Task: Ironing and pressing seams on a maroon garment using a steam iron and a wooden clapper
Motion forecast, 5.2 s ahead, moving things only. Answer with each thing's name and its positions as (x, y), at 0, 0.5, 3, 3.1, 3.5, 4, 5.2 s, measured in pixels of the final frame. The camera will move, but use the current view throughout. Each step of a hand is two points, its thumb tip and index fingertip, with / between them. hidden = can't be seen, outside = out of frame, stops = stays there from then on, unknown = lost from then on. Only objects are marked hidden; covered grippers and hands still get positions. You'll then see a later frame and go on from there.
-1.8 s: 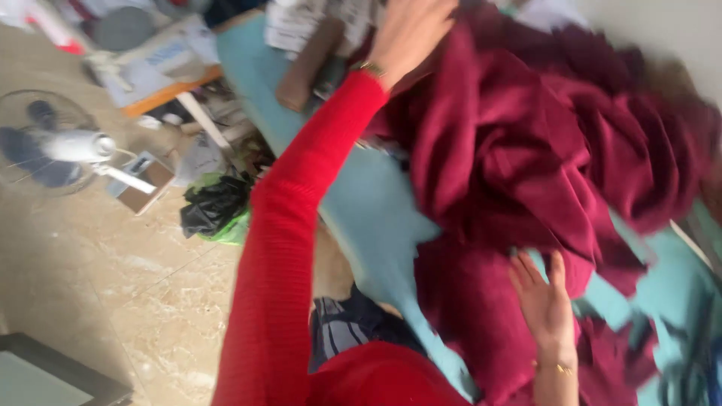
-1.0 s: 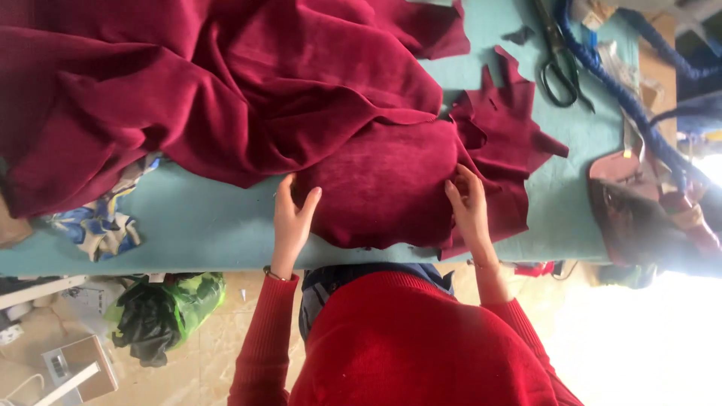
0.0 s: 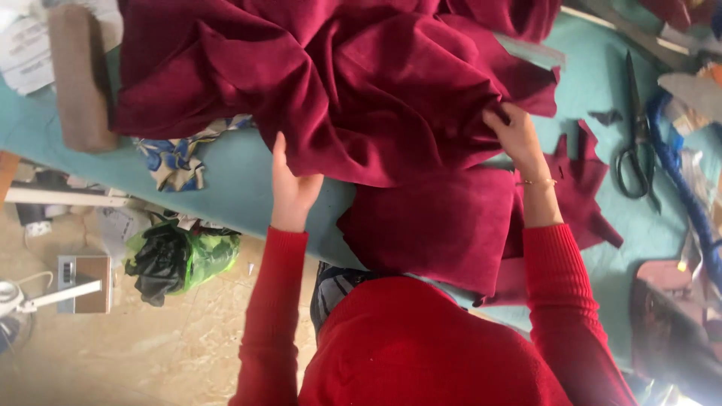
maroon garment: (338, 85) (330, 55) (456, 90) (444, 119) (431, 135) (440, 143) (437, 166)
left hand: (276, 123)/(291, 121) (152, 60)/(151, 7) (346, 176)/(353, 141) (386, 223)/(401, 192) (307, 189)/(300, 180) (312, 139)/(321, 137) (327, 203)/(326, 203)
right hand: (486, 114)/(498, 109) (470, 124)/(474, 102) unknown

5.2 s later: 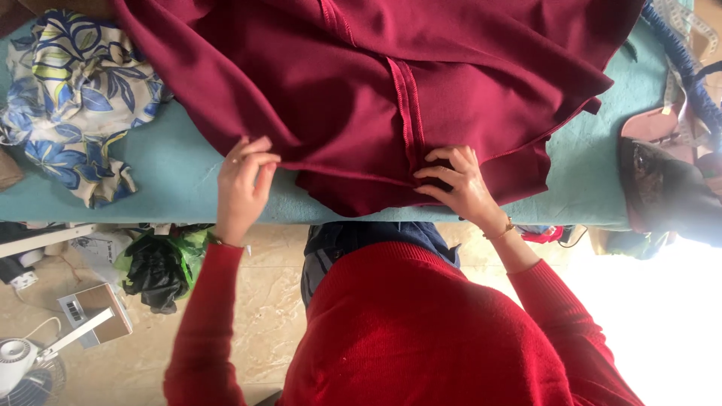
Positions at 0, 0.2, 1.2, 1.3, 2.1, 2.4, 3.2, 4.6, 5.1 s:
maroon garment: (378, 79) (374, 78) (373, 80) (370, 80) (403, 81) (405, 80) (385, 90) stops
steam iron: (675, 189) (675, 189) (675, 189) (675, 189) (675, 189) (675, 189) (717, 199) (476, 257) (376, 314)
left hand: (273, 161)/(272, 161) (279, 151)/(268, 154) (418, 207)/(419, 174) (419, 205)/(418, 173) (437, 202)/(429, 169) (439, 200)/(430, 169) (445, 196)/(437, 169) (378, 206)/(364, 176) (349, 214)/(346, 177)
right hand: (417, 187)/(417, 174) (416, 173)/(419, 168) (467, 180)/(474, 156) (471, 170)/(476, 157) (457, 186)/(460, 163) (472, 175)/(476, 131) (699, 177)/outside (484, 201)/(491, 166) (447, 216)/(448, 180)

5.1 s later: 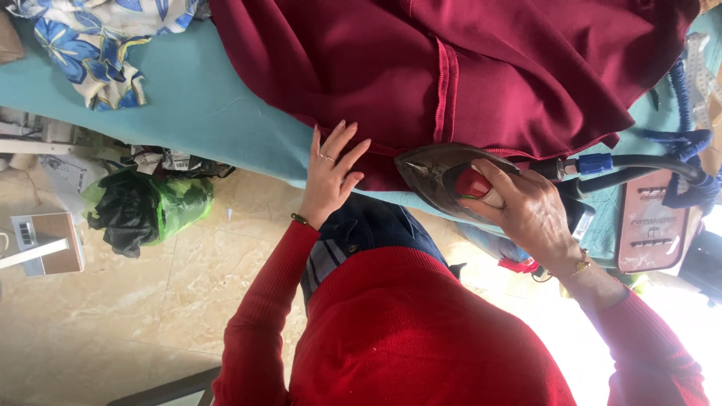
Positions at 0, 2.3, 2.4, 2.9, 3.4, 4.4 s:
steam iron: (474, 186) (485, 169) (495, 176) (564, 201) (595, 210) (699, 241)
wooden clapper: (9, 39) (35, 74) (73, 56) (334, 163) (426, 172) (393, 151)
left hand: (364, 177)/(369, 139) (45, 71)/outside (103, 107)/(56, 75) (327, 223)/(300, 180) (401, 204)/(414, 175) (365, 180)/(371, 154)
right hand: (463, 199)/(476, 161) (477, 203)/(506, 176) (488, 205)/(516, 176) (523, 217)/(554, 190) (536, 219)/(564, 194) (708, 199)/outside

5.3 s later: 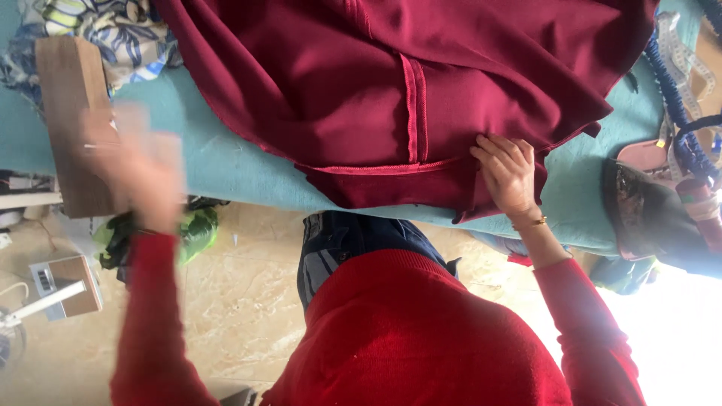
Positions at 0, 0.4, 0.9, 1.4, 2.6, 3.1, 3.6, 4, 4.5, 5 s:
maroon garment: (400, 73) (399, 58) (399, 63) (407, 59) hidden (387, 78) (390, 90) (399, 85) (400, 83) (394, 90)
left hand: (184, 138)/(145, 107) (317, 145)/(319, 138) (310, 129)/(310, 124) (311, 119)/(310, 111) unknown
right hand: (483, 154)/(472, 148) (487, 112)/(480, 103) (489, 131)/(490, 105) (417, 130)/(421, 110) unknown

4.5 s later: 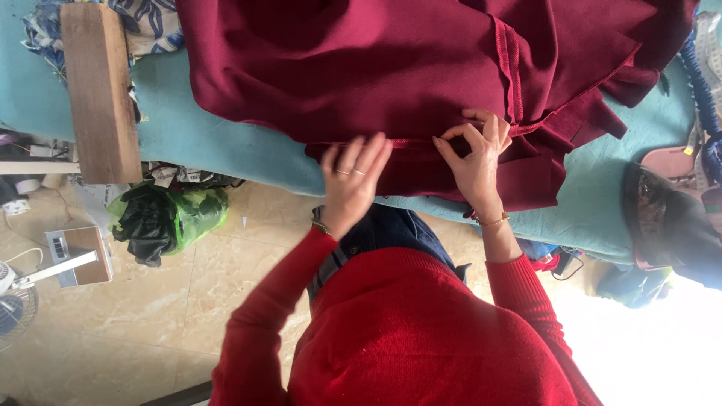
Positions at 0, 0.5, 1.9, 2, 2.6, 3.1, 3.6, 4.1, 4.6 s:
steam iron: (679, 223) (679, 223) (531, 184) (519, 183) (461, 184) (429, 187) (399, 187) (352, 183) (367, 176)
left hand: (377, 161)/(388, 146) (431, 185)/(422, 146) (431, 190)/(422, 151) (424, 191)/(413, 151) (393, 187)/(385, 147) (368, 187)/(357, 146) (349, 184)/(340, 142) (305, 162)/(316, 130) (126, 81)/(62, 71)
right hand: (431, 140)/(447, 139) (596, 164)/(617, 150) (524, 180)/(532, 140) (516, 177)/(525, 142) (484, 180)/(491, 142) (461, 185)/(468, 148) (439, 184)/(443, 146) (398, 180)/(399, 142) (393, 181)/(407, 148)

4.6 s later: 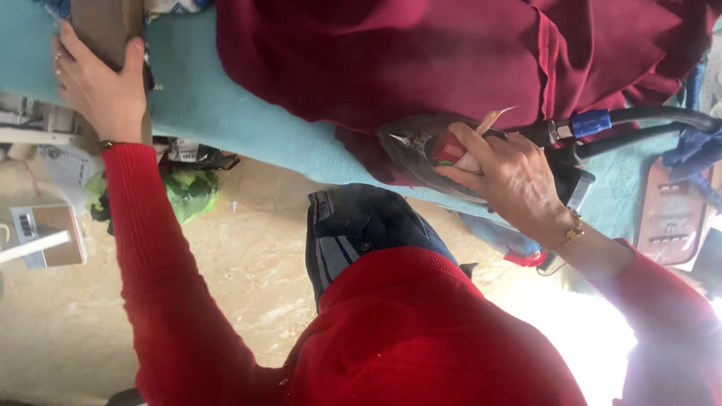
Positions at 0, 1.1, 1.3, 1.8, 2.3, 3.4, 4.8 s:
maroon garment: (463, 62) (463, 62) (463, 62) (463, 62) (463, 62) (476, 48) (513, 3)
steam iron: (453, 158) (583, 172) (598, 175) (639, 188) (676, 212) outside outside
wooden clapper: (108, 51) (358, 176) (360, 176) (415, 177) (459, 149) (94, 70) (71, 52)
left hand: (135, 40)/(63, 20) (389, 177)/(379, 137) (390, 179)/(378, 138) (440, 183)/(437, 139) (483, 163)/(521, 115) (138, 58)/(66, 14) (255, 5)/(292, 1)
right hand: (440, 167)/(459, 133) (546, 178)/(566, 145) (565, 180)/(585, 145) (587, 189)/(610, 157) (666, 202)/(674, 190) (546, 137)/(527, 142) (676, 104)/(672, 102)

